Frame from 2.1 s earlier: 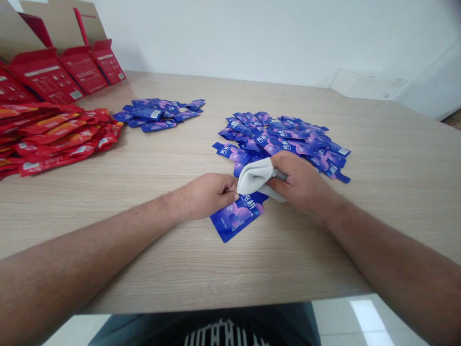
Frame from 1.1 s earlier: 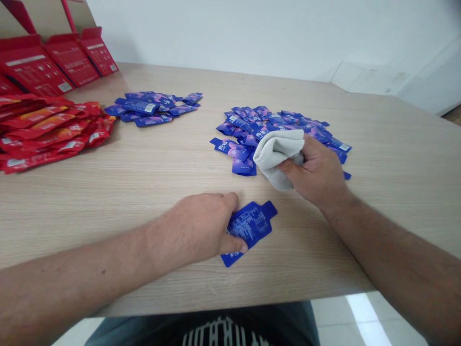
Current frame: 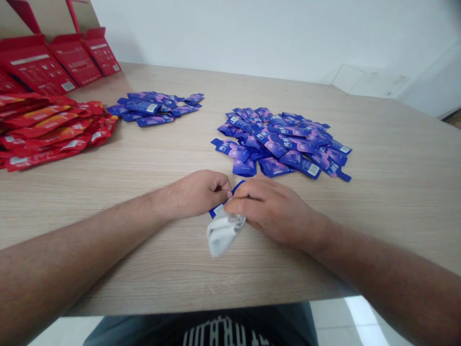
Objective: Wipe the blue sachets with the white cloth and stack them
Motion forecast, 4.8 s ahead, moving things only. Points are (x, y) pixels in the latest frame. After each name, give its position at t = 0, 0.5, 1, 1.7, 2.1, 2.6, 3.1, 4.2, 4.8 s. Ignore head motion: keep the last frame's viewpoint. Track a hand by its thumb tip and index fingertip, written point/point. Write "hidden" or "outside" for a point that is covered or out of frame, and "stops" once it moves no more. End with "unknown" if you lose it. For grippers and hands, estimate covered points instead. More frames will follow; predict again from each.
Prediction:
white cloth: (224, 232) (237, 211) (227, 234) (229, 229) (239, 203) (227, 235) (238, 202) (243, 194) (241, 198)
blue sachet: (223, 205) (224, 211) (221, 208) (221, 207) (228, 215) (222, 210) (227, 216) (187, 134) hidden
left hand: (229, 196)/(229, 203) (228, 195)/(229, 202) (229, 197)/(229, 203) (228, 197)/(228, 203) (227, 196)/(226, 203) (228, 197)/(228, 204) (227, 197)/(227, 204) (177, 127)/(172, 130) (165, 121)/(166, 124)
right hand: (244, 208)/(232, 206) (247, 202)/(236, 198) (246, 206)/(234, 204) (246, 207)/(234, 205) (250, 199)/(238, 193) (246, 208)/(233, 206) (250, 199)/(238, 192) (259, 189)/(250, 184) (256, 192)/(246, 187)

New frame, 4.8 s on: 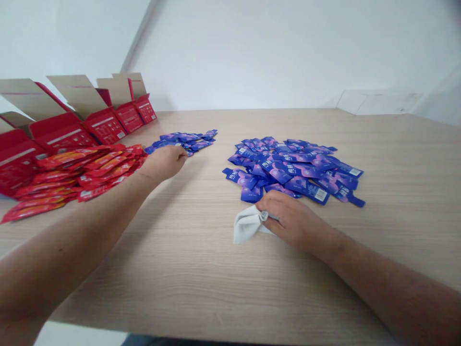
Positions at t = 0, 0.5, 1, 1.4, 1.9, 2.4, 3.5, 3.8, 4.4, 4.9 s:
white cloth: (249, 224) (247, 222) (247, 224) (247, 223) (248, 223) (253, 227) (253, 225) (256, 224) (255, 214) (255, 213)
blue sachet: (240, 178) (240, 178) (248, 180) (245, 176) (246, 177) (215, 239) (237, 238) (238, 244) (242, 239) (247, 249)
left hand: (186, 157)/(187, 158) (227, 173)/(232, 171) (236, 183)/(243, 176) (230, 178)/(229, 178) (237, 179)/(249, 170) (212, 227)/(229, 242) (239, 237)/(243, 210) (225, 237)/(239, 223) (230, 236)/(235, 240) (240, 242)/(234, 242)
right hand: (263, 218)/(253, 213) (262, 217)/(251, 212) (261, 217)/(250, 211) (261, 218)/(251, 212) (263, 218)/(252, 213) (266, 220)/(256, 217) (267, 219)/(257, 215) (271, 219)/(260, 214) (271, 217)/(265, 211) (272, 217)/(267, 211)

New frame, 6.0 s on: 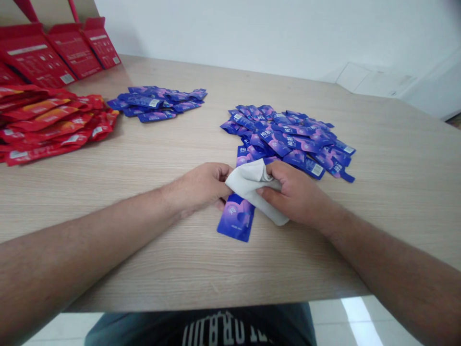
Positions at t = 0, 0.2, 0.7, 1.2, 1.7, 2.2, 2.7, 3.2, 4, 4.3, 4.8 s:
white cloth: (251, 183) (249, 206) (243, 214) (219, 242) (233, 218) (214, 254) (232, 213) (219, 244) (227, 218) (244, 187) (263, 167)
blue sachet: (237, 215) (231, 214) (221, 226) (215, 215) (217, 219) (214, 215) (216, 218) (214, 213) (210, 216) (223, 213) (227, 224)
left hand: (241, 199)/(248, 191) (240, 190)/(244, 188) (238, 195)/(237, 198) (240, 192)/(238, 197) (237, 191)/(238, 194) (237, 192)/(237, 195) (239, 190)/(236, 194) (236, 192)/(235, 195) (237, 191)/(235, 195) (237, 189)/(234, 192) (237, 201)/(234, 203)
right hand: (261, 189)/(259, 179) (267, 192)/(255, 190) (256, 203)/(243, 202) (243, 217)/(229, 217) (242, 208)/(231, 206) (239, 218)/(226, 220) (244, 205)/(231, 201) (237, 219)/(226, 218) (240, 207)/(229, 202) (257, 186)/(249, 179) (271, 172)/(266, 161)

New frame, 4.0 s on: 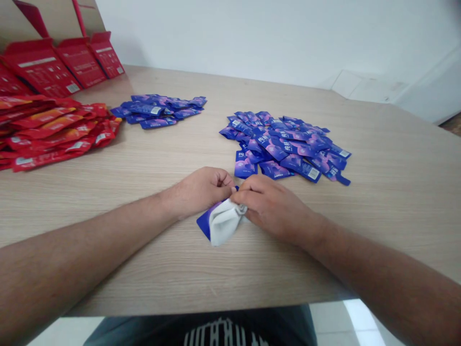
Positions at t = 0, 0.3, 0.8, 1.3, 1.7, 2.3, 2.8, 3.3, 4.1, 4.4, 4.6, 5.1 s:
white cloth: (225, 221) (241, 191) (259, 171) (256, 175) (248, 204) (216, 257) (236, 209) (221, 245) (234, 213) (234, 214) (227, 235) (229, 228)
blue sachet: (208, 220) (221, 217) (225, 227) (236, 229) (224, 218) (218, 217) (225, 223) (216, 218) (224, 227) (222, 226) (218, 215) (215, 223)
left hand: (235, 195)/(233, 198) (235, 192)/(232, 196) (234, 204)/(232, 206) (228, 245)/(226, 216) (227, 206)/(223, 213) stops
right hand: (238, 210)/(227, 205) (254, 190)/(246, 183) (267, 176)/(262, 165) (266, 180)/(261, 170) (262, 195)/(252, 193) (237, 222)/(227, 223) (243, 203)/(233, 200) (238, 219)/(227, 218) (246, 206)/(236, 204) (248, 208)/(235, 208) (243, 216)/(233, 217) (245, 213)/(233, 213)

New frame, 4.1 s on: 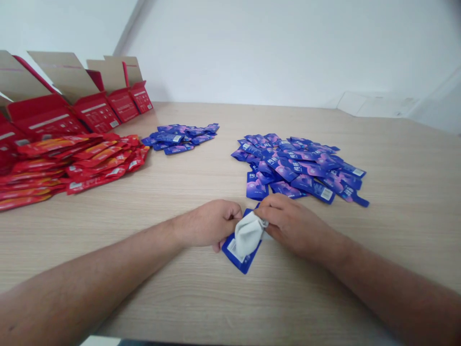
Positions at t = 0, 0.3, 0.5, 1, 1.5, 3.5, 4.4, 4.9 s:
white cloth: (249, 235) (248, 235) (242, 258) (244, 250) (246, 244) (253, 224) (254, 228) (254, 232)
blue sachet: (238, 249) (237, 247) (233, 236) (229, 244) (231, 246) (181, 141) hidden hidden
blue sachet: (257, 185) (257, 185) (257, 185) (257, 185) (257, 185) (257, 185) (262, 180) (242, 195)
left hand: (242, 227)/(239, 235) (243, 227)/(240, 233) (244, 226)/(241, 233) (243, 225)/(241, 233) (244, 226)/(241, 233) (188, 142)/(188, 145) (269, 187)/(253, 173) (235, 211)/(240, 181)
right hand: (260, 227)/(250, 225) (262, 230)/(249, 229) (257, 238)/(247, 239) (259, 235)/(248, 235) (259, 235)/(248, 235) (269, 217)/(259, 215) (269, 221)/(259, 219) (269, 222)/(259, 219)

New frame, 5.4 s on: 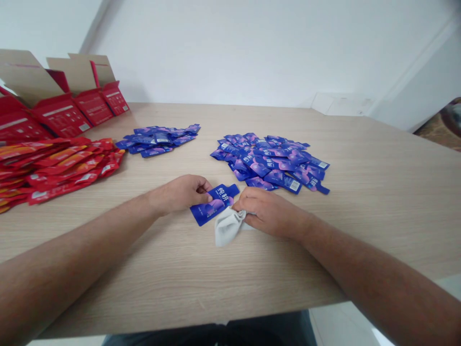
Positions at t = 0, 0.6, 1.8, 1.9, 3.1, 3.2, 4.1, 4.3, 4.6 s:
white cloth: (229, 227) (230, 232) (216, 246) (228, 225) (229, 221) (223, 229) (231, 222) (220, 243) (222, 238)
blue sachet: (214, 204) (213, 218) (209, 227) (214, 233) (219, 234) (212, 232) (218, 236) (212, 227) (210, 228)
left hand: (214, 201)/(212, 198) (219, 206)/(217, 211) (227, 213)/(224, 218) stops
right hand: (243, 214)/(232, 214) (244, 217)/(233, 216) (233, 223)/(223, 223) (234, 218)/(225, 216) (239, 214)/(230, 212) (237, 218)/(227, 217) (241, 215)/(231, 213) (237, 222)/(227, 221) (238, 219)/(229, 218)

